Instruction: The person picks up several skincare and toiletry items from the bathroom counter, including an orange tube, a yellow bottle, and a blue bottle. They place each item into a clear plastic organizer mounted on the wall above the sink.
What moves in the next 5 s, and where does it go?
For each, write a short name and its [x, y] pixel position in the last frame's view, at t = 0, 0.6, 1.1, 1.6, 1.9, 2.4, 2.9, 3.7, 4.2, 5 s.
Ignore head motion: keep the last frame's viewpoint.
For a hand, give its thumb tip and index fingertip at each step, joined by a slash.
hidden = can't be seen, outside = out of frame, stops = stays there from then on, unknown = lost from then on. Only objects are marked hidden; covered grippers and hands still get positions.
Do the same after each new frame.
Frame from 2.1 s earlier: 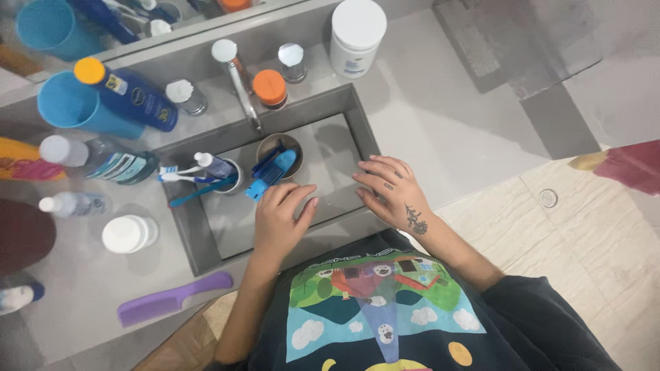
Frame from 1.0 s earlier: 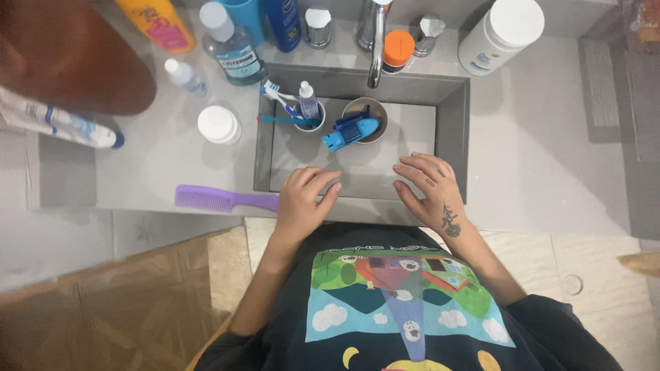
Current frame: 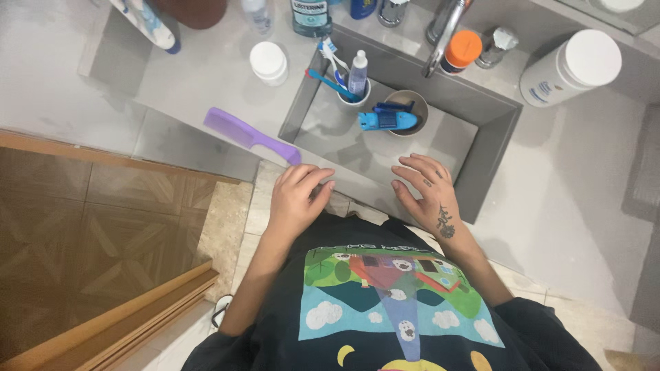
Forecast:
yellow sunscreen bottle with pink label: outside outside outside outside outside outside outside outside outside [329, 120]
left hand: [331, 185]/[329, 173] [272, 150]/[270, 138] [252, 138]/[250, 126] [259, 135]/[259, 122] [257, 125]/[257, 111] outside outside outside outside [322, 69]/[330, 51]
right hand: [394, 185]/[395, 170] [344, 157]/[344, 142] [324, 143]/[322, 127] [326, 147]/[325, 131] [324, 144]/[323, 128] [307, 117]/[305, 100] [316, 114]/[317, 98] [317, 121]/[317, 103] [318, 130]/[320, 113] [321, 167]/[335, 145]

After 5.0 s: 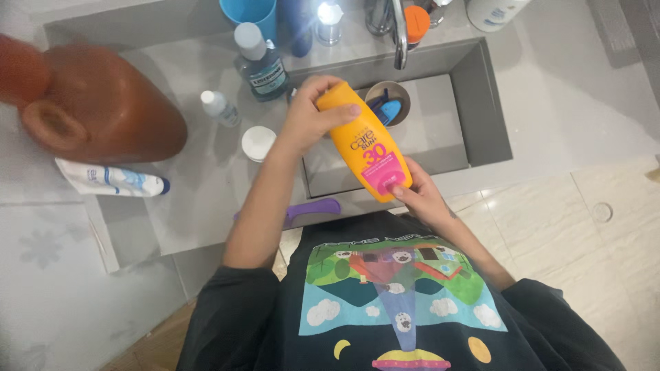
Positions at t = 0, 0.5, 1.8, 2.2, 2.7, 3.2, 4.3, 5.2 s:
yellow sunscreen bottle with pink label: [365, 142] [365, 175] [477, 192] [518, 193] [563, 161] [593, 122] outside outside
left hand: [355, 110]/[346, 89] [357, 140]/[354, 119] [464, 183]/[456, 161] [506, 193]/[498, 165] [547, 170]/[542, 141] [558, 147]/[556, 115] [623, 97]/[626, 55] [631, 54]/[641, 18]
right hand: [392, 188]/[386, 160] [374, 219]/[377, 194] [463, 231]/[460, 207] [491, 229]/[491, 205] [520, 198]/[531, 173] [532, 159]/[581, 124] [603, 88]/outside outside

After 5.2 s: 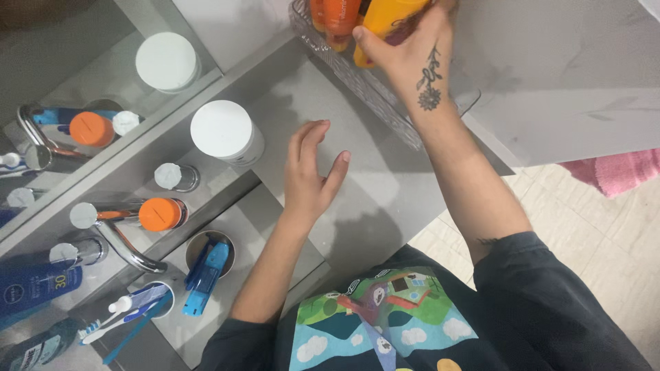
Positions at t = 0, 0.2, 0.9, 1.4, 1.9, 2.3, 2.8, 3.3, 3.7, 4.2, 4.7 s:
yellow sunscreen bottle with pink label: [388, 21] [382, 19] outside outside [395, 1] [403, 4] [410, 12] [412, 13] [410, 11] [390, 37] [390, 37]
left hand: [347, 153]/[328, 123] [350, 152]/[331, 123] [357, 154]/[340, 123] [357, 156]/[341, 126] [355, 158]/[339, 127] [354, 160]/[338, 130] [350, 164]/[335, 134] [348, 164]/[334, 133] [346, 165]/[331, 134] [341, 172]/[326, 142] [317, 221]/[303, 197]
right hand: [361, 31]/outside [356, 31]/outside [349, 30]/outside [355, 28]/outside [374, 9]/outside [388, 8]/outside [398, 7]/outside [403, 25]/outside [406, 22]/outside [389, 54]/outside [345, 203]/[365, 161]

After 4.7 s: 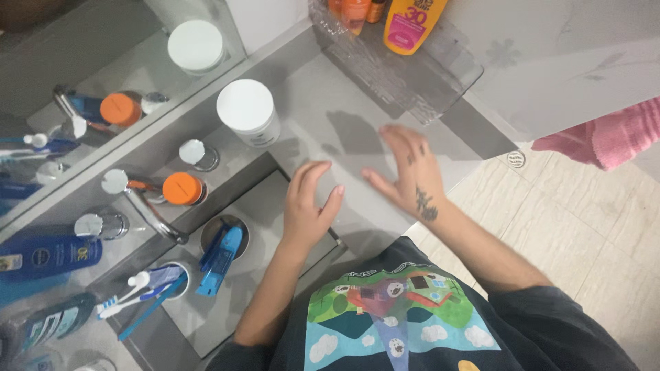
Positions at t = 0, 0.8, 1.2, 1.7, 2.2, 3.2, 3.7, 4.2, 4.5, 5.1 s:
blue Nivea sunscreen bottle: [43, 257] [43, 257] [43, 257] [43, 257] [43, 257] [43, 257] [43, 257] [43, 257] [43, 257] [17, 240]
left hand: [339, 189]/[326, 165] [298, 273]/[284, 254] [304, 287]/[292, 268] [326, 309]/[313, 292] [333, 351]/[320, 334] outside outside outside outside [41, 281]/outside
right hand: [365, 173]/[385, 129] [337, 283]/[330, 253] [340, 304]/[331, 275] [366, 315]/[358, 290] [372, 346]/[365, 324] outside outside/[228, 368] outside/[192, 368] outside/[189, 363] [220, 364]/[198, 349]

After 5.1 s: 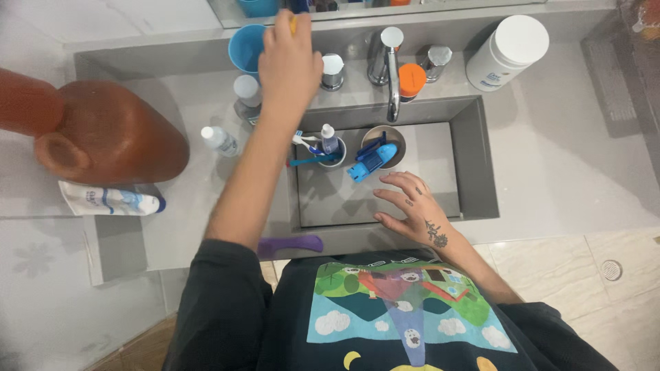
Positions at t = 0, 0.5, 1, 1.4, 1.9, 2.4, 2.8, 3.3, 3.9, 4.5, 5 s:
blue Nivea sunscreen bottle: [299, 23] [309, 81] [324, 79] [348, 130] [371, 171] [377, 179] [371, 186] [381, 199] [410, 200] [470, 215] [525, 227]
yellow bottle cap: [293, 25] [303, 43] [315, 65] [324, 103] [346, 124] [356, 128] [339, 141] hidden hidden hidden [548, 202]
left hand: [317, 58]/[305, 20] [307, 54]/[298, 26] [325, 80]/[317, 39] [347, 124]/[327, 72] [364, 145]/[351, 108] [357, 131]/[365, 122] [349, 144]/[349, 136] [363, 171]/[351, 168] [394, 166]/[385, 168] [464, 165]/[460, 172] [526, 184]/[532, 196]
right hand: [377, 218]/[377, 193] [395, 212]/[398, 195] [394, 211]/[398, 197] [398, 209]/[401, 181] [409, 205]/[399, 178] [399, 212]/[390, 192] [392, 209]/[386, 194] [402, 208]/[398, 198] [434, 211]/[428, 201] [491, 230]/[484, 217] [544, 241]/[535, 222]

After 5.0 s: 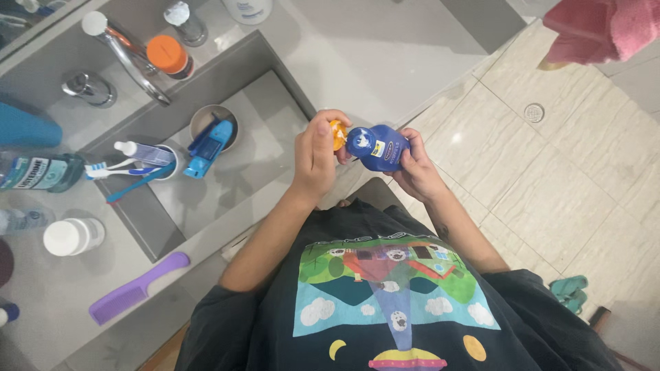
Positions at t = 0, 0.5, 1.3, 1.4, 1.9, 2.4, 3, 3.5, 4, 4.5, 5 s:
blue Nivea sunscreen bottle: [383, 148] [401, 136] [405, 103] [403, 100] [402, 88] [418, 72] [430, 44] [444, 13] outside outside outside
yellow bottle cap: [337, 134] [365, 111] [362, 73] [361, 70] [362, 53] [393, 32] [441, 9] outside outside outside outside
left hand: [322, 123]/[348, 126] [362, 111]/[369, 108] [386, 91]/[375, 44] [384, 90]/[373, 43] [385, 69]/[374, 28] [415, 46]/outside [445, 32]/outside [427, 22]/outside outside outside outside
right hand: [409, 151]/[401, 135] [426, 143]/[426, 127] [431, 119]/[443, 105] [430, 117]/[441, 104] [428, 108]/[440, 94] [427, 108]/[432, 85] [420, 77]/[428, 43] [439, 32]/outside outside outside outside

